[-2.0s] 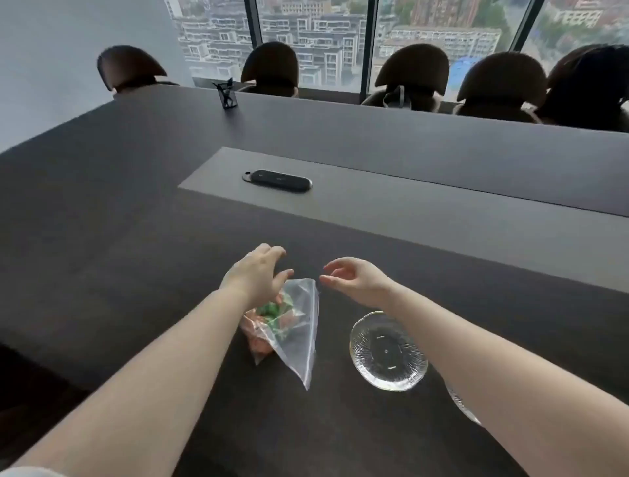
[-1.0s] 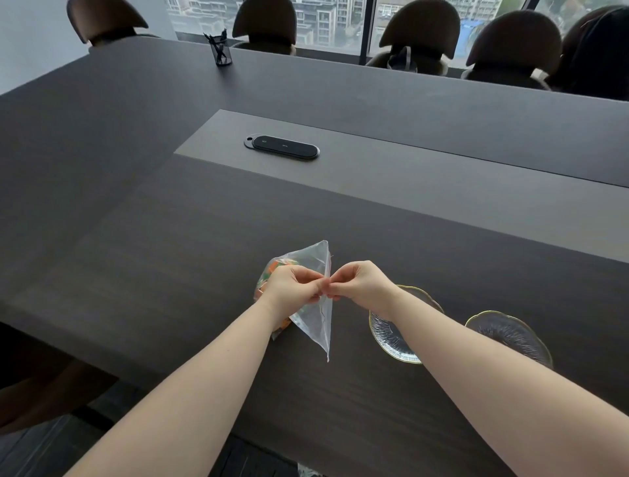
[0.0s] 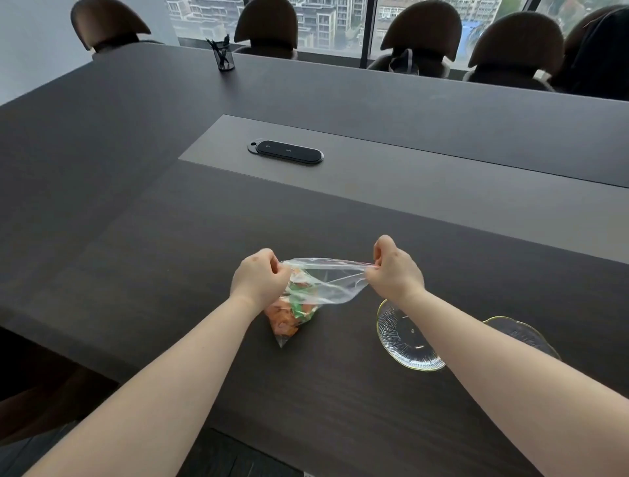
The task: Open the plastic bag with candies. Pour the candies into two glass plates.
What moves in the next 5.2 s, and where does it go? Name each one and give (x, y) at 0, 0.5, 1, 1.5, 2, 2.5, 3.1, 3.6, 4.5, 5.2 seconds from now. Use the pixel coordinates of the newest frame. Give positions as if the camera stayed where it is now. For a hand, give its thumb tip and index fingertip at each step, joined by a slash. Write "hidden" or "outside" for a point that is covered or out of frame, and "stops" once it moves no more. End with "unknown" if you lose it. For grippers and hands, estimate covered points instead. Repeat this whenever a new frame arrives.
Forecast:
clear plastic zip bag: (307, 293) (322, 259) (381, 219) (393, 256) (453, 308) (466, 310) (472, 304) (482, 301) (519, 298) (627, 346)
left hand: (282, 265)/(276, 275) (278, 195)/(288, 198) (345, 137)/(360, 136) (331, 213)/(341, 212) (380, 289)/(388, 294) (407, 302)/(407, 301) (414, 304)/(410, 267) (411, 282)/(420, 287) (432, 262)/(442, 264) (513, 314)/(520, 317)
right hand: (375, 268)/(377, 259) (386, 235)/(372, 239) (382, 253)/(354, 256) (447, 262)/(421, 261) (500, 308)/(512, 282) (497, 302)/(506, 274) (498, 280)/(505, 252) (519, 281)/(533, 253) (570, 295)/(589, 269) outside

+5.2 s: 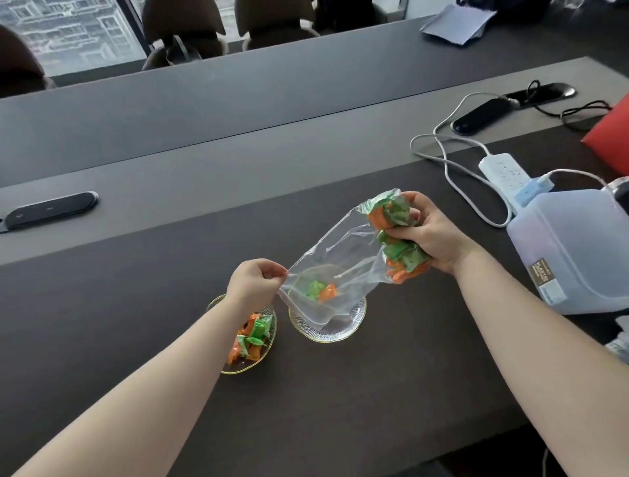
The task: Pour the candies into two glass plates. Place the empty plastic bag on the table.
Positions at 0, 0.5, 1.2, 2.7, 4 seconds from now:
clear plastic zip bag: (349, 261) (333, 274) (328, 268) (310, 233) (194, 342)
left hand: (284, 276)/(290, 275) (314, 252)/(303, 226) (319, 226)/(319, 219) (229, 211)/(235, 203) (63, 287)/(43, 265)
right hand: (385, 232)/(389, 203) (351, 248)/(340, 217) (356, 264)/(345, 231) (324, 206)/(323, 195) (125, 268)/(138, 243)

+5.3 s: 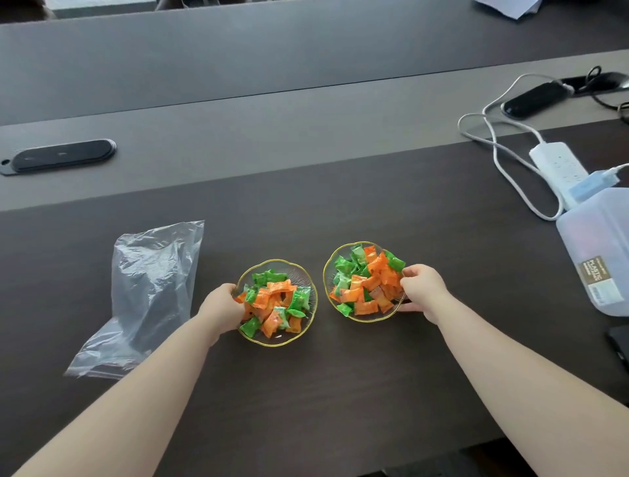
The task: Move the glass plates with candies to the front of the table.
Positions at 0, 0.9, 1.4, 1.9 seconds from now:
gold-rimmed glass plate: (276, 303) (257, 167) (268, 129) (269, 126)
gold-rimmed glass plate: (365, 281) (347, 149) (349, 120) (349, 120)
left hand: (245, 305)/(241, 292) (232, 192)/(233, 180) (250, 149)/(247, 143) (256, 145)/(251, 145)
right hand: (405, 282)/(400, 273) (372, 168)/(372, 161) (370, 138)/(370, 132) (368, 135)/(370, 134)

